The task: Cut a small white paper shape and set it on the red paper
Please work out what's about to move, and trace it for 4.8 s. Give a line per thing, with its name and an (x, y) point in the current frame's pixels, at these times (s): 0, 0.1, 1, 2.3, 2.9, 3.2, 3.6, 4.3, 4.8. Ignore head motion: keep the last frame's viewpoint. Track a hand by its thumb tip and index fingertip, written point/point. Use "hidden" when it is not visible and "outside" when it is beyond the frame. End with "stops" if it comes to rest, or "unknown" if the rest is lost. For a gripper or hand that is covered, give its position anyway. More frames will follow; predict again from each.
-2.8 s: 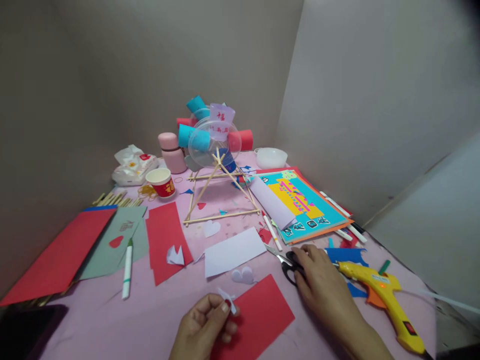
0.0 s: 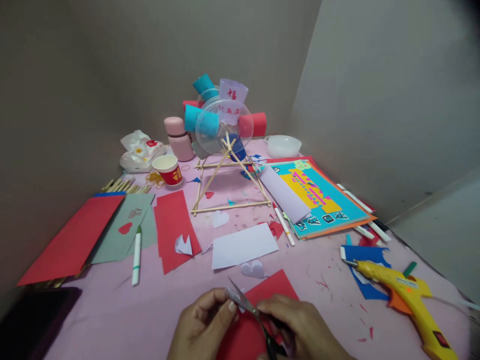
small white paper cutout: (236, 301) (238, 302) (241, 304) (242, 303) (241, 303) (244, 307) (247, 309) (241, 300) (256, 309)
black-handled scissors: (259, 317) (260, 317) (261, 318) (263, 318) (262, 317) (261, 318) (262, 319) (266, 311) (277, 299)
left hand: (240, 299)/(244, 307) (240, 299)/(244, 310) (243, 300)/(244, 319) (244, 298)/(243, 320) (243, 300)/(243, 315) (245, 306)/(249, 319) (248, 305)/(252, 320) (242, 296)/(243, 314) (257, 309)/(257, 337)
right hand: outside/(252, 326) outside/(252, 324) outside/(257, 329) (263, 357)/(272, 347) outside/(260, 338) outside/(262, 337) outside/(266, 342) (266, 355)/(256, 325) (261, 327)/(256, 299)

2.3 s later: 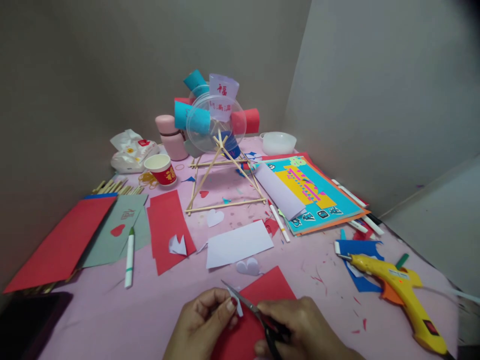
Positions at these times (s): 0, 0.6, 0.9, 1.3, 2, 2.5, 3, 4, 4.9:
small white paper cutout: (236, 302) (235, 302) (238, 306) (241, 308) (235, 299) (250, 308) (238, 300) (236, 302) (237, 304)
black-handled scissors: (258, 316) (256, 315) (256, 316) (258, 317) (261, 309) (272, 297) (265, 301) (258, 318) (260, 318)
left hand: (238, 297)/(237, 318) (237, 299)/(237, 314) (239, 305)/(243, 318) (242, 304)/(246, 319) (236, 295)/(237, 313) (250, 308)/(251, 335) (238, 298)/(236, 316) (239, 299)/(241, 312) (239, 300)/(237, 317)
right hand: (258, 354)/(267, 344) outside/(255, 336) outside/(258, 334) (260, 357)/(261, 339) (260, 353)/(251, 323) (256, 325)/(250, 297) (258, 336)/(250, 309) outside/(260, 343) (261, 357)/(268, 350)

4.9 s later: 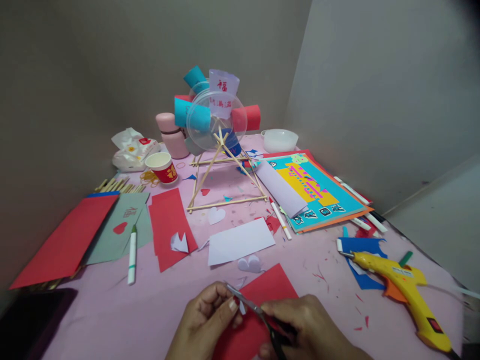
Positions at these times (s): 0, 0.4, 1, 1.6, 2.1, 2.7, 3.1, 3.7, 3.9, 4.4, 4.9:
small white paper cutout: (239, 301) (238, 300) (236, 300) (240, 306) (239, 300) (235, 298) (234, 296) (235, 292) (238, 293) (238, 294) (240, 290)
black-handled scissors: (262, 315) (262, 315) (260, 312) (260, 314) (282, 273) (296, 249) stops
left hand: (241, 297)/(239, 313) (240, 295)/(238, 313) (238, 293)/(235, 310) (244, 301)/(241, 318) (242, 296)/(238, 310) (237, 295)/(234, 305) (240, 299)/(243, 298) (243, 296)/(241, 312) (239, 296)/(239, 312) (241, 295)/(242, 306) (242, 298)/(239, 307)
right hand: (263, 352)/(269, 346) (264, 354)/(271, 348) (263, 347)/(253, 331) (265, 348)/(253, 336) (278, 288)/(272, 270) (265, 303)/(266, 294) (236, 301)/(242, 319) (237, 302)/(242, 315) (236, 295)/(242, 317) (235, 299)/(243, 315) (250, 311)/(243, 323)

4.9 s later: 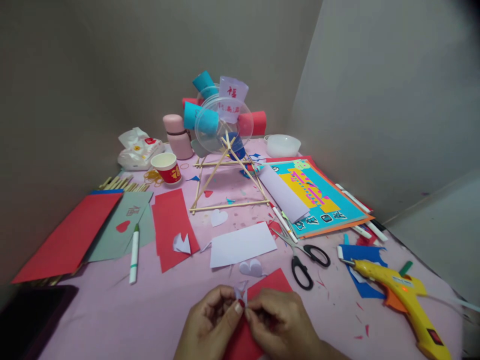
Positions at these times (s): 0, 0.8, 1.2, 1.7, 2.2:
small white paper cutout: (241, 293) (245, 295) (247, 291) (246, 296) (249, 317)
left hand: (244, 301)/(241, 310) (240, 296)/(238, 315) (239, 294)/(236, 312) (246, 303)/(240, 300) (244, 316)/(237, 343)
right hand: (251, 314)/(244, 326) (242, 295)/(250, 309) (245, 289)/(260, 299) (241, 300)/(254, 309) (262, 322)/(271, 337)

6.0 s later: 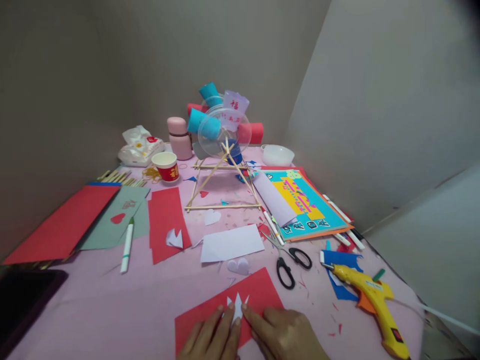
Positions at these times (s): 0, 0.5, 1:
small white paper cutout: (238, 307) (235, 312) (233, 319)

